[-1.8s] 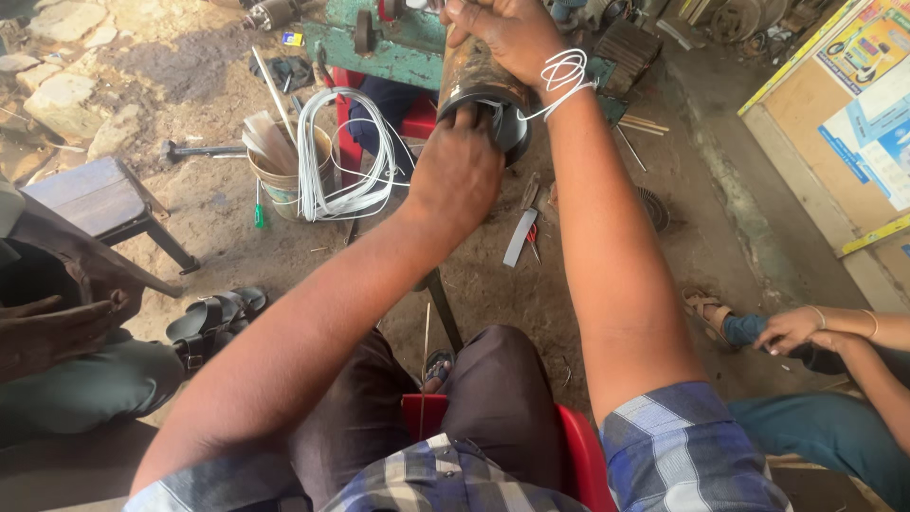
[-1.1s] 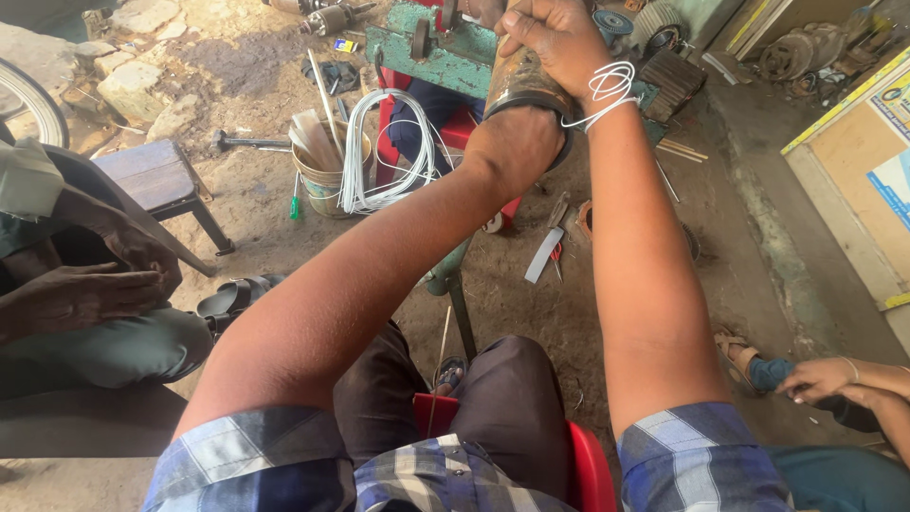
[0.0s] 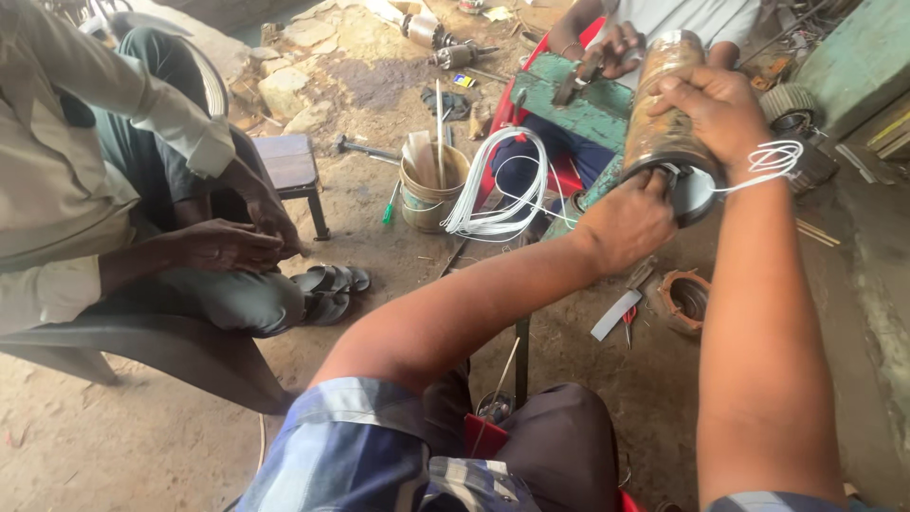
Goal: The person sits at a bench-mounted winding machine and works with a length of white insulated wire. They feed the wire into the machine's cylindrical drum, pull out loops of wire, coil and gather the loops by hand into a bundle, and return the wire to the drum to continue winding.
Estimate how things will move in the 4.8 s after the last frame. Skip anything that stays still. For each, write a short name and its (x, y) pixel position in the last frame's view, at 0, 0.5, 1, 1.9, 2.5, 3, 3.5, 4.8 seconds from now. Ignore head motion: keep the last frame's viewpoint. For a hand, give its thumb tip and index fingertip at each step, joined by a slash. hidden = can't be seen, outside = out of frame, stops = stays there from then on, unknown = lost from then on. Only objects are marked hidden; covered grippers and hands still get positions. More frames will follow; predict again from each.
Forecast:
rusty metal cylinder drum: (671, 121) (670, 116) (670, 118) (651, 130) (654, 123) (650, 124) (654, 129) (657, 127)
left hand: (648, 227)/(640, 217) (665, 212)/(656, 201) (662, 218)/(656, 211) (611, 217)/(632, 173) (635, 198)/(631, 204) (616, 200)/(611, 202) (629, 197)/(625, 200) (563, 262)/(598, 228)
right hand: (660, 81)/(649, 97) (664, 79)/(653, 96) (660, 75)/(649, 90) (627, 61)/(616, 72) (623, 56)/(612, 65) (606, 51)/(599, 61) (619, 47)/(607, 59) (689, 239)/(704, 222)

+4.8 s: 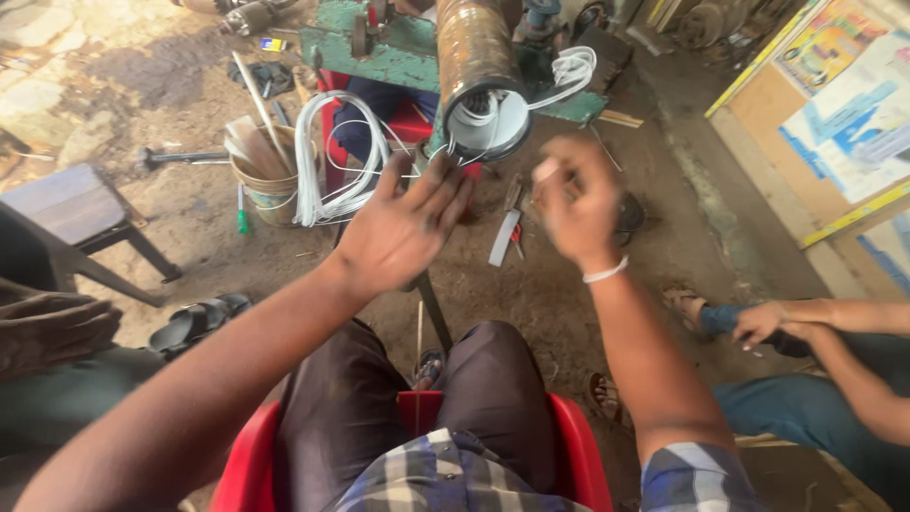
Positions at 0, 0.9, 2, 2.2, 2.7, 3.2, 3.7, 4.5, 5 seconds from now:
rusty metal cylinder drum: (478, 60) (475, 54) (473, 49) (473, 45) (477, 74) (474, 72) (483, 72) stops
left hand: (439, 218)/(459, 174) (467, 146)/(463, 128) (443, 184)/(460, 134) (455, 158)/(472, 113) (467, 155)/(468, 129) (462, 151)/(463, 129) (467, 164)/(466, 134) (488, 135)/(489, 95) (480, 143)/(480, 123)
right hand: (538, 159)/(545, 140) (503, 145)/(501, 135) (484, 197)/(491, 150) (496, 162)/(499, 142) (503, 148)/(496, 122) (503, 150)/(497, 135) (509, 153)/(499, 116) (504, 144)/(487, 96) (505, 143)/(490, 101)

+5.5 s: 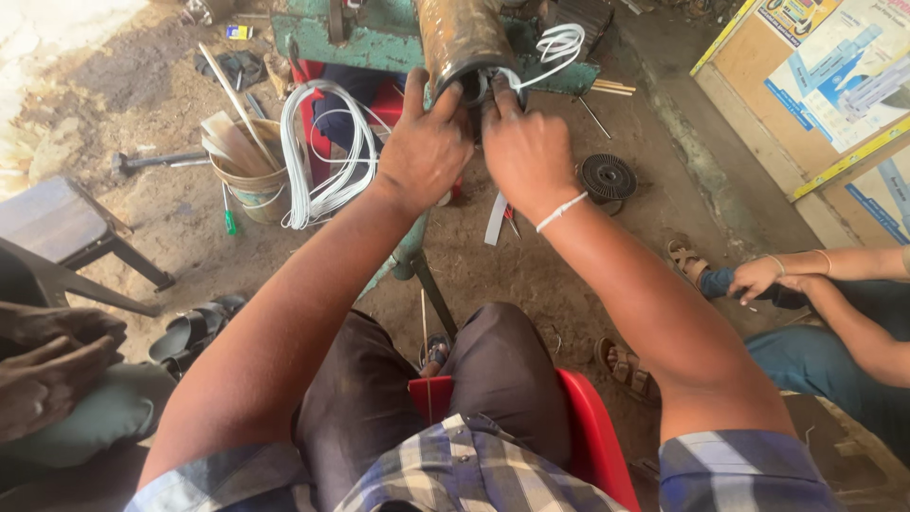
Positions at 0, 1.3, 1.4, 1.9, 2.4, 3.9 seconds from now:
rusty metal cylinder drum: (465, 40) (446, 46) (452, 41) (457, 17) (462, 28) (444, 54)
left hand: (458, 143)/(453, 129) (432, 138)/(443, 95) (438, 151)/(447, 107) (425, 97)/(427, 43) (436, 99)/(435, 37) (478, 112)/(456, 96)
right hand: (500, 129)/(498, 104) (465, 152)/(466, 142) (463, 157)/(466, 145) (439, 112)/(442, 114) (451, 133)/(447, 115) (469, 353)/(459, 334)

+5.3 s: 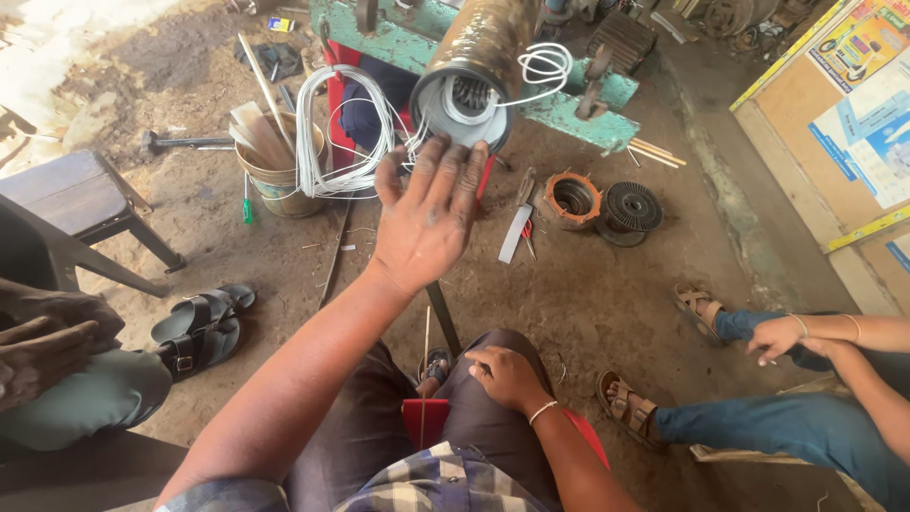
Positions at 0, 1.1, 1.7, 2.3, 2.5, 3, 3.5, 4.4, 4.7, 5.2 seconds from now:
rusty metal cylinder drum: (479, 57) (507, 109) (514, 148) (509, 138) (507, 126) (503, 77) (492, 57) (477, 63) (479, 54) (485, 88)
left hand: (462, 199)/(473, 138) (506, 204)/(515, 144) (511, 202)/(522, 154) (504, 206)/(516, 153) (508, 208)/(520, 151) (503, 203)/(519, 141) (502, 126)/(501, 116) (491, 115)/(483, 113) (491, 113)/(478, 119) (463, 186)/(476, 129)
right hand: (472, 369)/(469, 357) (469, 367)/(468, 358) (467, 385)/(464, 367) stops

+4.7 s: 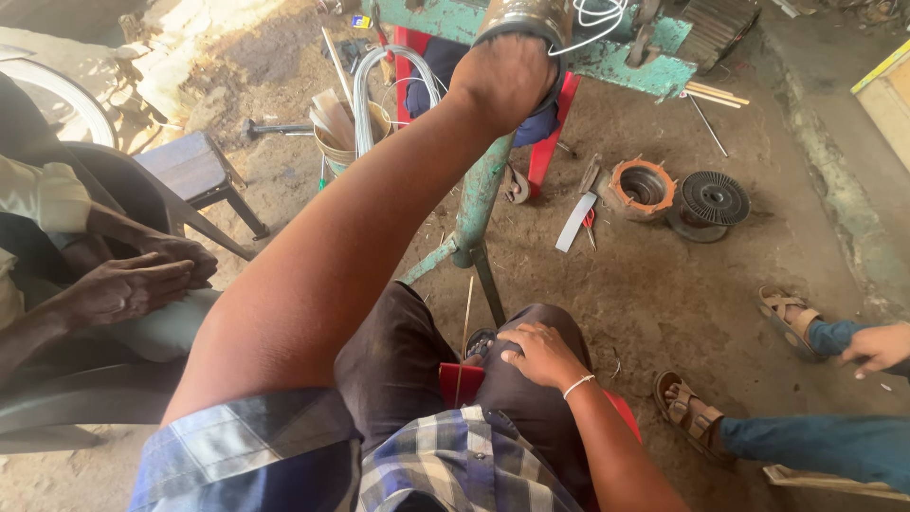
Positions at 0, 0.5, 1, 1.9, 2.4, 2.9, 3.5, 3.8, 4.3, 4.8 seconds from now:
rusty metal cylinder drum: (526, 17) (524, 45) (540, 51) (538, 14) (538, 23) stops
large coil of white wire: (391, 91) (391, 91) (391, 91) (391, 91) (391, 91) (391, 91) (410, 102) (406, 105) (396, 105) (394, 102)
left hand: (536, 78)/(524, 85) (501, 146)/(515, 89) (513, 120)/(510, 88) (514, 115)/(519, 75) (515, 116)/(507, 106) (510, 171)/(537, 129) (464, 125)/(461, 115) (468, 137)/(466, 114) (483, 139)/(465, 92) (469, 120)/(459, 72)

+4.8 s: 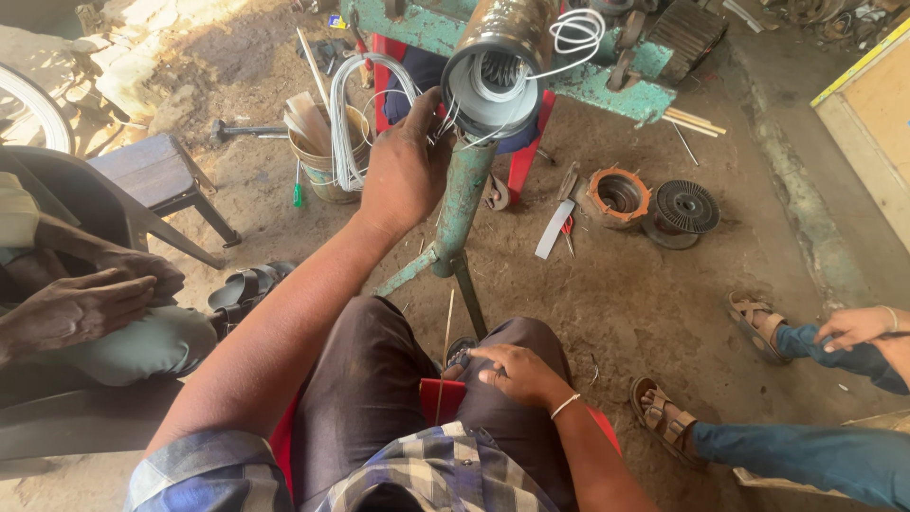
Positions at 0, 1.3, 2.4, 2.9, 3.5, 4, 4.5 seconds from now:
left hand: (448, 136)/(438, 87) (454, 138)/(459, 110) (445, 129)/(457, 109) (453, 128)/(458, 106) (453, 144)/(450, 110) (453, 153)/(434, 93) (450, 151)/(417, 86)
right hand: (483, 377)/(472, 351) (483, 380)/(475, 356) (499, 372)/(499, 334) (500, 371)/(499, 335) (491, 366)/(491, 323) (493, 379)/(488, 347) (479, 374)/(469, 365)

